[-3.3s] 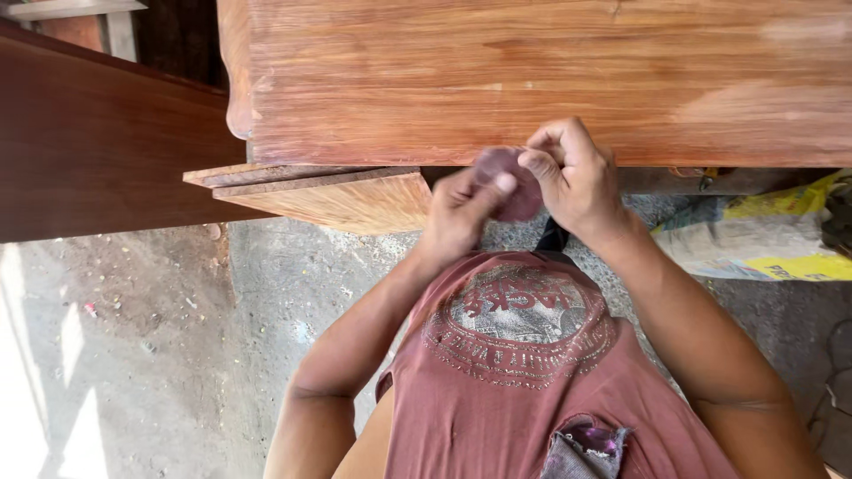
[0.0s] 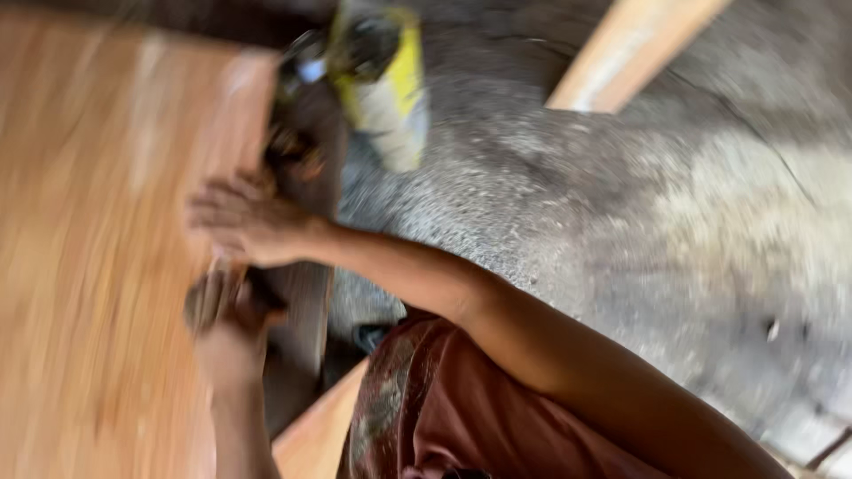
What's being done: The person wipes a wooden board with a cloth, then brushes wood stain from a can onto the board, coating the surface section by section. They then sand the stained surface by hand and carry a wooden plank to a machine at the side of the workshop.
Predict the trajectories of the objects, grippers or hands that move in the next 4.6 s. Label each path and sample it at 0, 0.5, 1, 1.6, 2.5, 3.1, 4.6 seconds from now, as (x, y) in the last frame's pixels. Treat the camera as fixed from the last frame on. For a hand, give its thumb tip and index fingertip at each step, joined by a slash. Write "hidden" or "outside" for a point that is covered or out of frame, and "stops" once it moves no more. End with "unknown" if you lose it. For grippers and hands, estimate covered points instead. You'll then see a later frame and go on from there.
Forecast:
round maroon sandpaper disc: (213, 301) (189, 296) hidden hidden hidden hidden hidden
left hand: (273, 307)/(240, 287) (219, 286)/(183, 292) (519, 163)/(526, 161) (705, 82)/(711, 68) outside outside outside
right hand: (215, 251)/(186, 221) (333, 250)/(312, 233) (599, 187)/(612, 189) (800, 144)/(801, 148) outside outside outside

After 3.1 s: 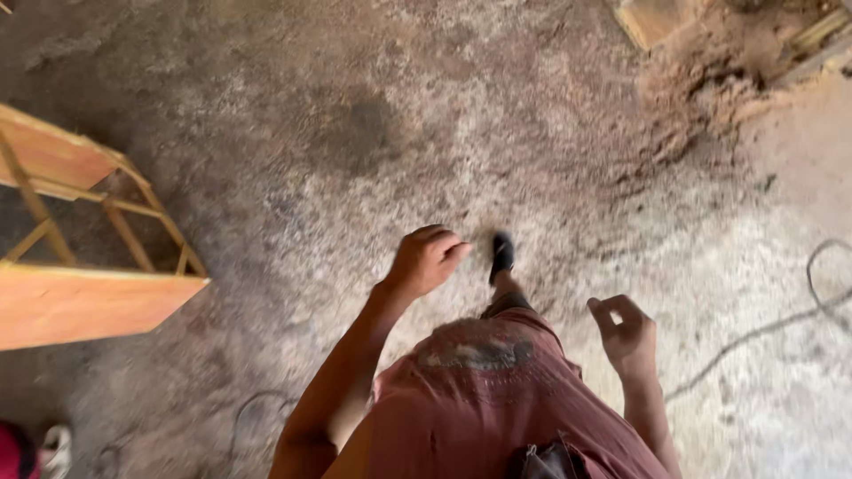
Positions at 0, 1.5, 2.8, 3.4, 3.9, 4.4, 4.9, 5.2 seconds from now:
left hand: (459, 248)/(452, 246) outside outside outside outside outside outside outside
right hand: (591, 297)/(596, 301) outside outside outside outside outside outside outside

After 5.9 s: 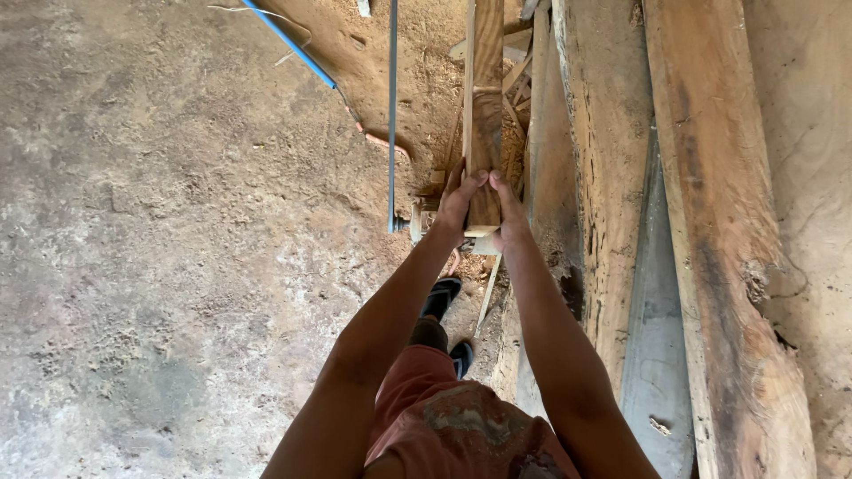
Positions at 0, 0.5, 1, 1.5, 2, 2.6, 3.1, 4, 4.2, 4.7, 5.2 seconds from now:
long narrow wooden plank: (485, 116) (487, 124) (487, 127) (483, 130) (482, 139) (487, 154) (491, 166) (491, 173) (492, 176) (493, 183) (494, 190)
left hand: (483, 175)/(463, 158) (485, 184)/(465, 166) (486, 192)/(465, 172) (483, 199)/(461, 181) (483, 209)/(462, 187) (486, 224)/(464, 202) (488, 237)/(467, 213) (492, 247)/(467, 222) (491, 251)/(468, 226) (492, 258)/(470, 232) (492, 266)/(469, 239)
right hand: (495, 172)/(485, 178) (495, 183)/(490, 181) (495, 191)/(490, 191) (493, 197)/(487, 191) (493, 206)/(488, 201) (499, 223)/(491, 212) (501, 236)/(497, 221) (500, 247)/(497, 230) (502, 250)/(497, 235) (504, 257)/(497, 241) (504, 267)/(497, 250)

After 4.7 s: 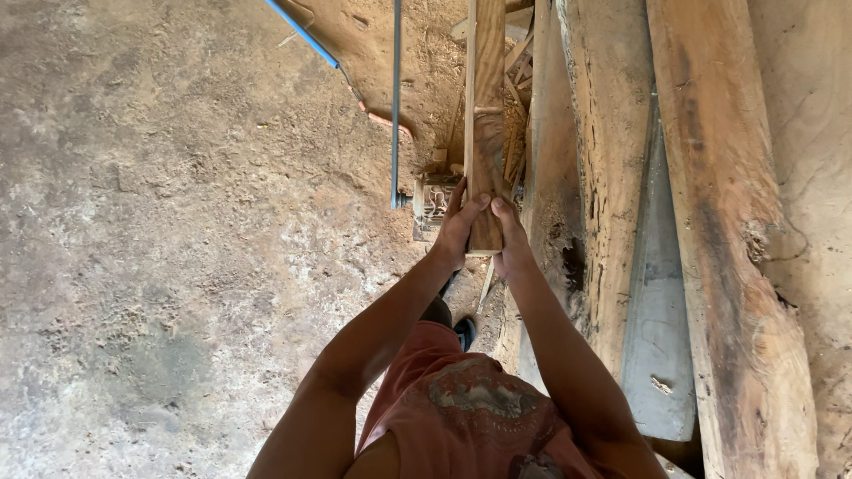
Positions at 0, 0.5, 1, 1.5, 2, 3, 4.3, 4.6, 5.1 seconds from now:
long narrow wooden plank: (486, 126) (487, 134) (485, 135) (484, 139) (485, 145) (483, 158) (481, 170) (481, 167) (479, 182)
left hand: (485, 197)/(465, 181) (486, 205)/(464, 187) (485, 207)/(463, 190) (484, 212)/(462, 194) (486, 221)/(465, 201) (484, 232)/(461, 211) (482, 248)/(461, 224) (481, 245)/(461, 222) (479, 255)/(461, 226)
right hand: (498, 200)/(492, 191) (498, 210)/(492, 200) (497, 212)/(490, 200) (497, 216)/(486, 203) (499, 224)/(489, 212) (495, 234)/(487, 221) (494, 249)/(485, 236) (494, 248)/(485, 236) (492, 255)/(482, 240)

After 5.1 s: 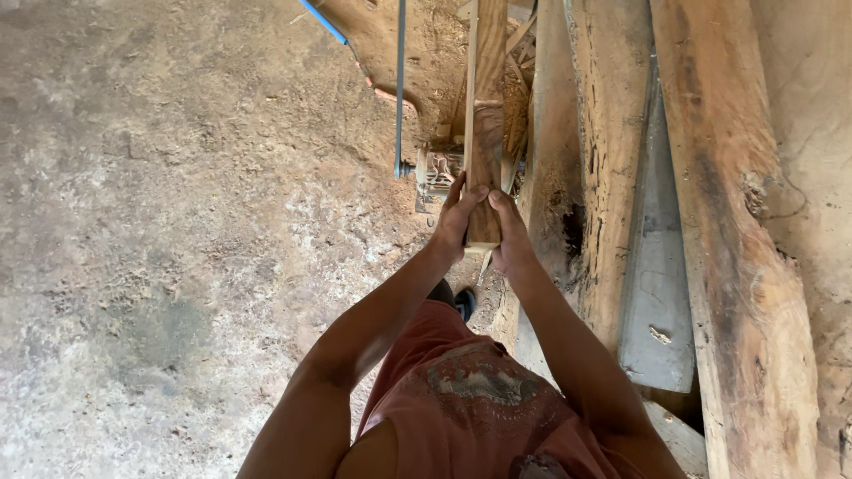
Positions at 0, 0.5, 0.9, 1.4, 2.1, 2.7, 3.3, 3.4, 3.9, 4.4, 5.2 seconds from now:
long narrow wooden plank: (486, 122) (487, 126) (491, 123) (491, 130) (492, 142) (493, 151) (488, 153) (488, 153) (488, 161) (487, 170) (489, 180)
left hand: (484, 189)/(466, 172) (484, 192)/(467, 174) (489, 197)/(471, 177) (490, 206)/(468, 188) (490, 221)/(471, 200) (489, 229)/(470, 209) (486, 229)/(467, 210) (486, 230)/(467, 210) (483, 238)/(469, 215) (484, 247)/(469, 223) (486, 260)/(470, 233)
right hand: (496, 195)/(487, 187) (497, 195)/(488, 187) (498, 201)/(490, 192) (499, 209)/(490, 200) (501, 225)/(495, 214) (502, 233)/(495, 219) (496, 234)/(490, 220) (495, 234)/(488, 220) (497, 242)/(488, 227) (497, 250)/(490, 237) (499, 261)/(492, 246)

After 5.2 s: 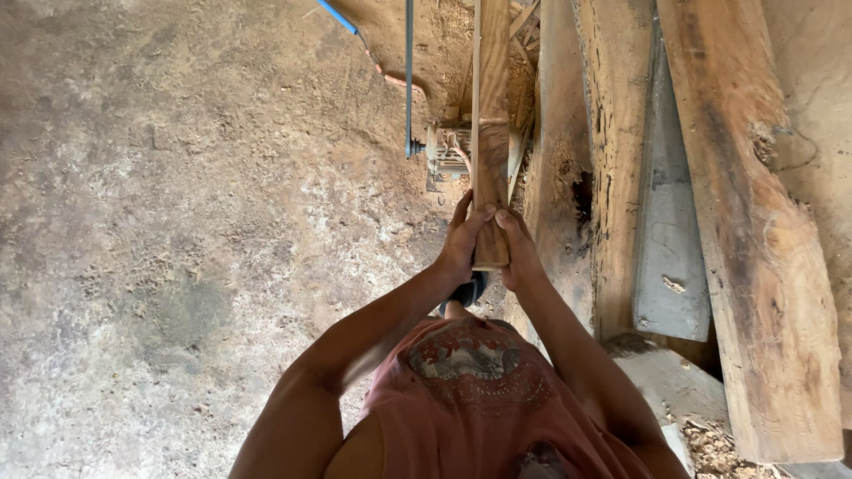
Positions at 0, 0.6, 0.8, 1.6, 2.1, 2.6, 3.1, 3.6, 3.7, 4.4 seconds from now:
long narrow wooden plank: (491, 134) (490, 140) (490, 146) (490, 157) (489, 162) (492, 169) (494, 180) (494, 188) (495, 188) (495, 199)
left hand: (489, 208)/(474, 191) (487, 219)/(470, 201) (486, 224)/(472, 206) (486, 237)/(472, 216) (488, 242)/(472, 221) (489, 250)/(475, 228) (491, 261)/(475, 236) (492, 270)/(478, 243) (493, 271)/(479, 244) (494, 285)/(476, 257)
right hand: (502, 214)/(496, 204) (500, 226)/(493, 212) (501, 231)/(494, 217) (502, 243)/(495, 229) (501, 248)/(496, 234) (504, 255)/(497, 241) (506, 265)/(499, 250) (508, 275)/(498, 259) (509, 276)/(498, 261) (509, 288)/(498, 271)

